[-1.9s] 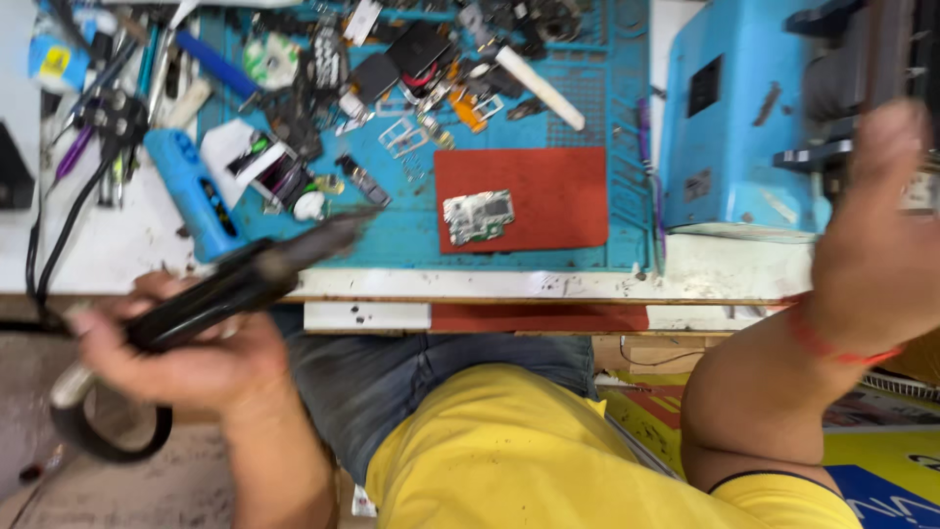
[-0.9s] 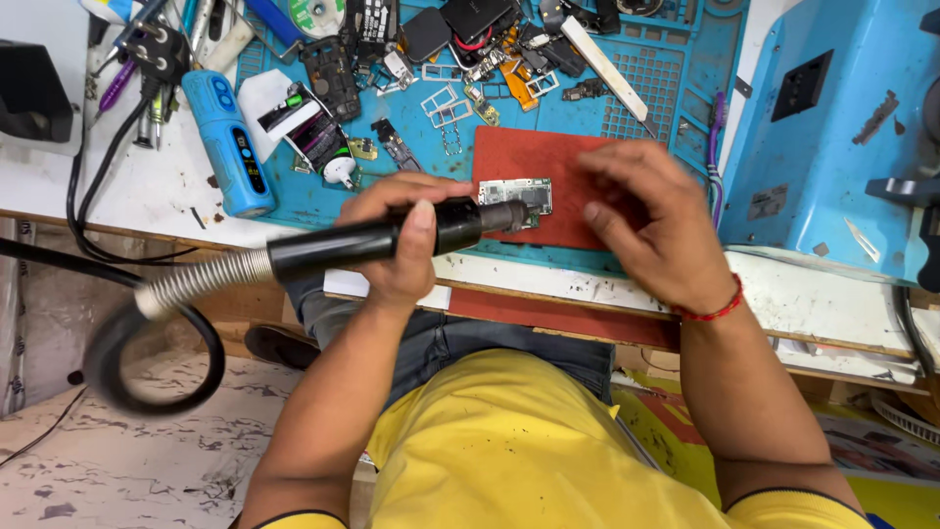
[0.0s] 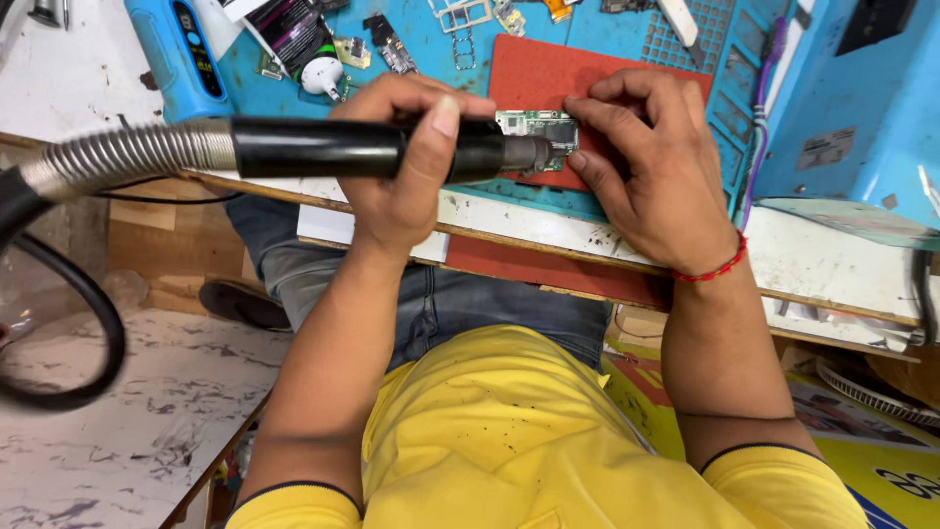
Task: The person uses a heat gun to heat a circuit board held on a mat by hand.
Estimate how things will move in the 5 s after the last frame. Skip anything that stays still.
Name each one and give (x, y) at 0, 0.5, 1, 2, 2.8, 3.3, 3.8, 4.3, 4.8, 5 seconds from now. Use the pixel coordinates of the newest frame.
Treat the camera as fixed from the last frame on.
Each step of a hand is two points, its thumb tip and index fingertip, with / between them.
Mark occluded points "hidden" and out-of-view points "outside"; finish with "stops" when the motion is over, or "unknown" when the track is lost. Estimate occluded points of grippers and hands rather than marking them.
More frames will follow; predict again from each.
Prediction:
left hand: (424, 96)/(433, 107) (429, 76)/(437, 85) (442, 98)/(441, 105) (436, 105)/(442, 105) (420, 98)/(426, 97) (437, 104)/(444, 101) (439, 107)/(443, 108) (453, 116)/(451, 116) (431, 98)/(437, 101) (436, 102)/(438, 98)

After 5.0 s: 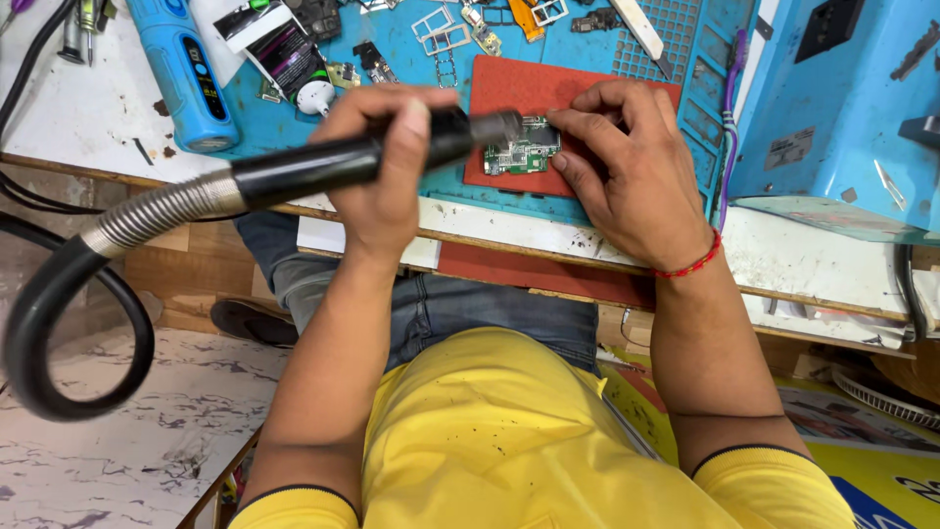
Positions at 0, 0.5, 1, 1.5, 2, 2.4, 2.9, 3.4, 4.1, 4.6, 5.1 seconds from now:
black heat gun with hose: (326, 165) (340, 166) (332, 171) (337, 180) (334, 175) (324, 172) stops

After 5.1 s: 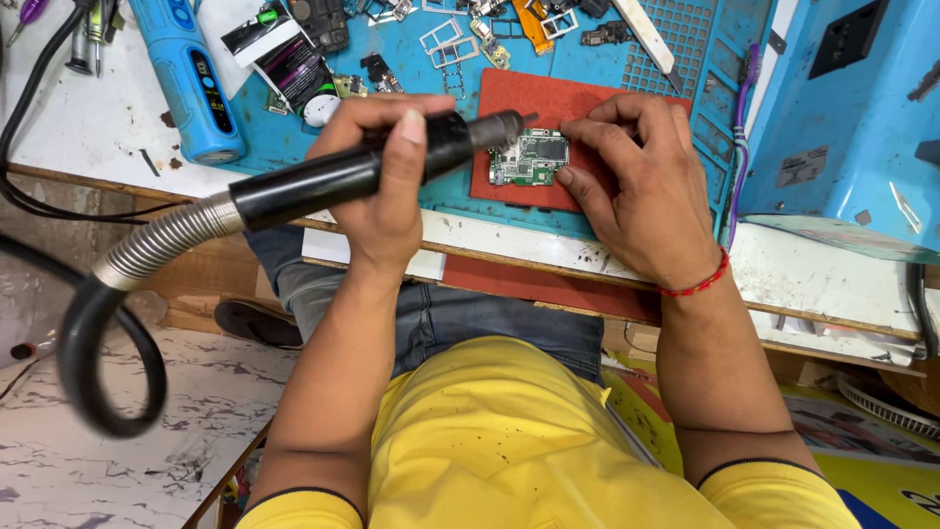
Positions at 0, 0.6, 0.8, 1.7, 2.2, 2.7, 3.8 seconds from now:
black heat gun with hose: (326, 181) (359, 196) (347, 186) (333, 179) (331, 183) (329, 186) (351, 200)

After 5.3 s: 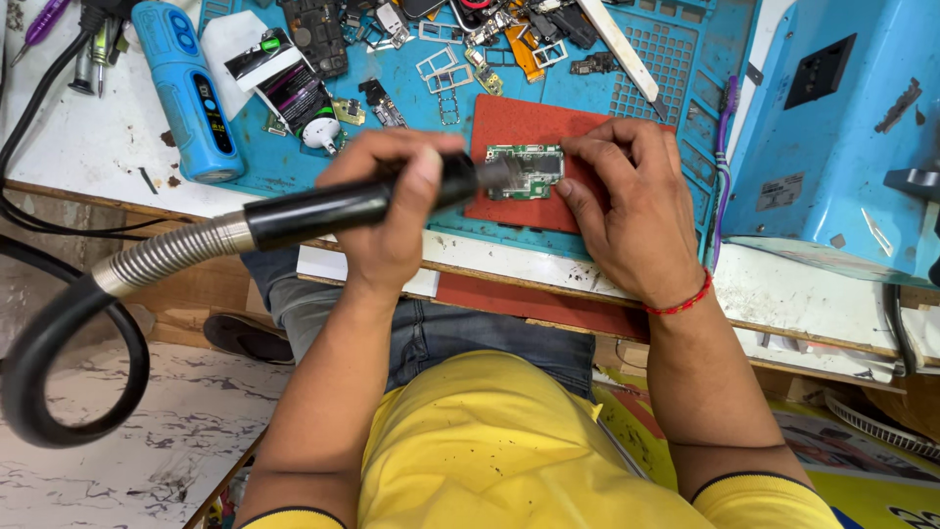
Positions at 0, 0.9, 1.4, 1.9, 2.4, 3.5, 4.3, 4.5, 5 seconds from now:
black heat gun with hose: (335, 207) (335, 203) (341, 206) (333, 196) (349, 197) (358, 206) (338, 196) (359, 207) (350, 209)
left hand: (426, 161)/(428, 154) (432, 159)/(432, 150) (437, 161)/(437, 151) (429, 148)/(428, 140) (449, 163)/(447, 154) (447, 161)/(445, 150) (434, 156)/(431, 146) (451, 162)/(451, 152) (443, 162)/(441, 156)

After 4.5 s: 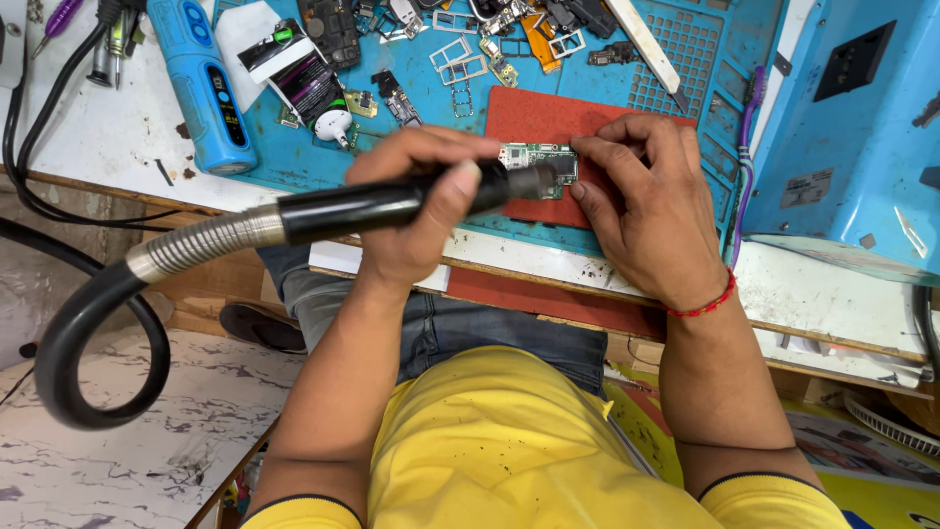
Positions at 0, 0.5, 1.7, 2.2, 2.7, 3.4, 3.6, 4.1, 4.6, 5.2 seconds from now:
black heat gun with hose: (369, 206) (360, 208) (364, 210) (363, 213) (370, 212) (358, 199) (344, 194) (341, 195) (339, 195) (325, 193)
left hand: (460, 161)/(461, 151) (453, 160)/(450, 154) (451, 162)/(448, 156) (453, 164)/(450, 157) (465, 172)/(463, 162) (457, 163)/(454, 155) (439, 154)/(441, 147) (440, 154)/(439, 148) (434, 152)/(435, 147) (411, 151)/(419, 148)

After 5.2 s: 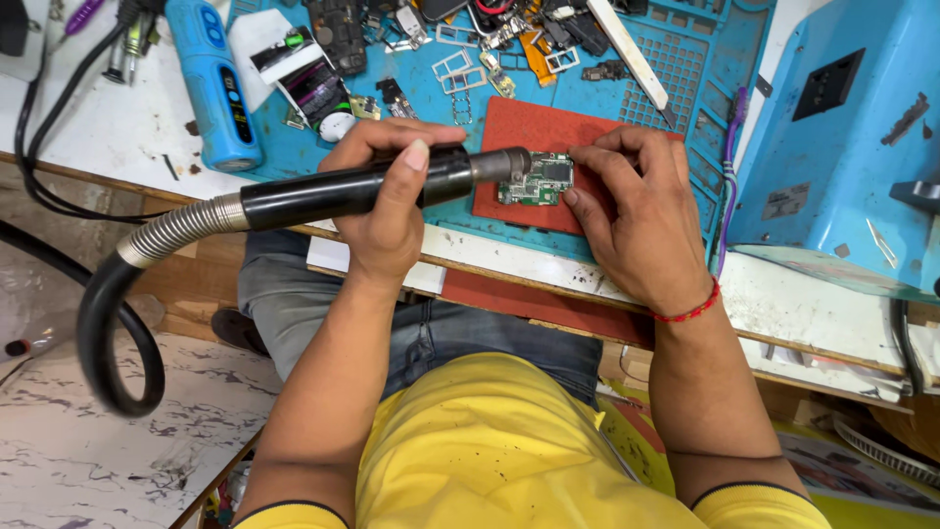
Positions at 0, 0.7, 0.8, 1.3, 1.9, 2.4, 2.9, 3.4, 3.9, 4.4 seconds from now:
black heat gun with hose: (332, 193) (338, 197) (363, 209) (357, 200) (354, 197) (355, 199) (368, 201) (366, 204) (367, 210) (375, 209)
left hand: (418, 155)/(425, 153) (434, 153)/(436, 153) (451, 169)/(449, 163) (447, 164)/(447, 161) (441, 148)/(442, 145) (436, 154)/(437, 147) (451, 158)/(450, 153) stops

